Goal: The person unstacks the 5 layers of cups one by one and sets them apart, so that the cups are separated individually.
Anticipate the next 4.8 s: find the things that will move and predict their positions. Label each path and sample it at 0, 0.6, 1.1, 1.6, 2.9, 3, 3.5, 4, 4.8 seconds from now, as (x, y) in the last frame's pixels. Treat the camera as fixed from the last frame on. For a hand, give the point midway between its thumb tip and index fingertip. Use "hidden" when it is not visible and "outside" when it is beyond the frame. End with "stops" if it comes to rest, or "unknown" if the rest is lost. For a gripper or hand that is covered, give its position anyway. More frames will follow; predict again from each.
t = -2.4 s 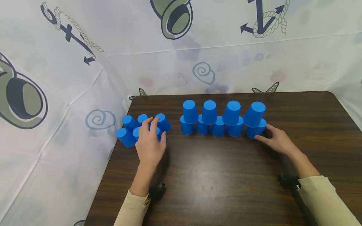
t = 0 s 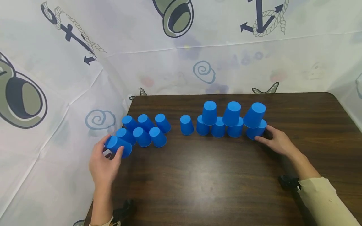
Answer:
blue plastic cup: (119, 146) (119, 151) (120, 152) (116, 153) stops
blue plastic cup: (210, 113) (210, 113) (210, 113) (210, 113) (210, 111) (209, 111) (187, 124) (133, 149) (137, 153)
left hand: (112, 140) (111, 145) (112, 146) (102, 138) (208, 105) (207, 105) (184, 118) (127, 145) (130, 148)

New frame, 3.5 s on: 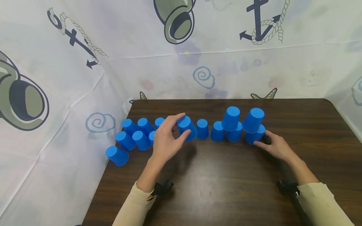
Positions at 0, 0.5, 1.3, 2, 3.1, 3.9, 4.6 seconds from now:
blue plastic cup: (187, 127) (132, 152) (136, 156) stops
left hand: (183, 122) (127, 147) (129, 151) (129, 152) (144, 143) (228, 119) (230, 113)

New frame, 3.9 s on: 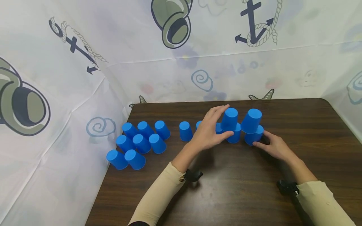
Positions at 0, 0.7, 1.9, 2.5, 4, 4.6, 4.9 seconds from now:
blue plastic cup: (229, 119) (229, 119) (150, 156) stops
left hand: (226, 120) (228, 114) (145, 152) (148, 155) (175, 137) (186, 126) (184, 125)

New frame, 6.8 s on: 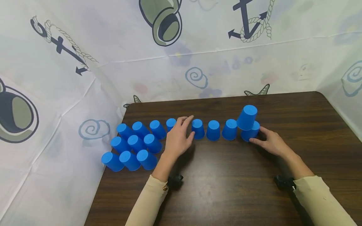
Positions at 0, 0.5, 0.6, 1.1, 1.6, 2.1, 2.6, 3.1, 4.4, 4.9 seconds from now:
blue plastic cup: (198, 129) (199, 129) (198, 129) (190, 131) (173, 141) (170, 144) stops
blue plastic cup: (213, 131) (213, 131) (213, 131) (213, 131) (213, 131) (213, 131) (213, 131) (213, 131) (205, 137) (189, 149)
left hand: (189, 124) (195, 126) (195, 126) (187, 127) (169, 138) (166, 140) (168, 138) (202, 132) (202, 134) (186, 146)

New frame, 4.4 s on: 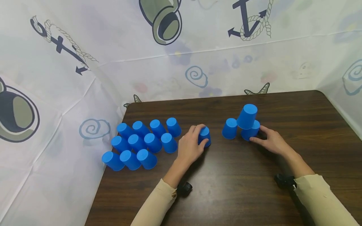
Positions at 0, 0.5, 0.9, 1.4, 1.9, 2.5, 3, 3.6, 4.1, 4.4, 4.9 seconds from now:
blue plastic cup: (205, 136) (190, 148) (176, 156) (166, 158) (165, 158) (166, 157) (163, 156) stops
blue plastic cup: (247, 117) (247, 117) (247, 117) (247, 117) (247, 117) (247, 117) (247, 117) (247, 117) (249, 115) (249, 115) (223, 121)
left hand: (202, 133) (186, 145) (172, 152) (161, 155) (161, 154) (162, 154) (192, 144) (238, 116) (248, 112) (247, 112) (220, 116)

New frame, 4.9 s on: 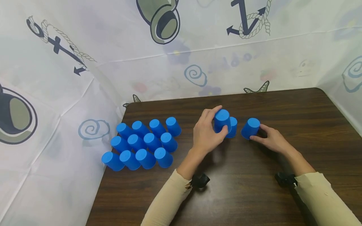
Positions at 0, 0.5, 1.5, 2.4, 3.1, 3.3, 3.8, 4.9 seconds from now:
blue plastic cup: (222, 121) (192, 146) (183, 156) stops
blue plastic cup: (232, 127) (232, 127) (232, 127) (232, 127) (232, 127) (232, 127) (231, 126) (195, 128)
left hand: (219, 115) (188, 141) (179, 152) (179, 149) (222, 128) (228, 125) (228, 122) (187, 121)

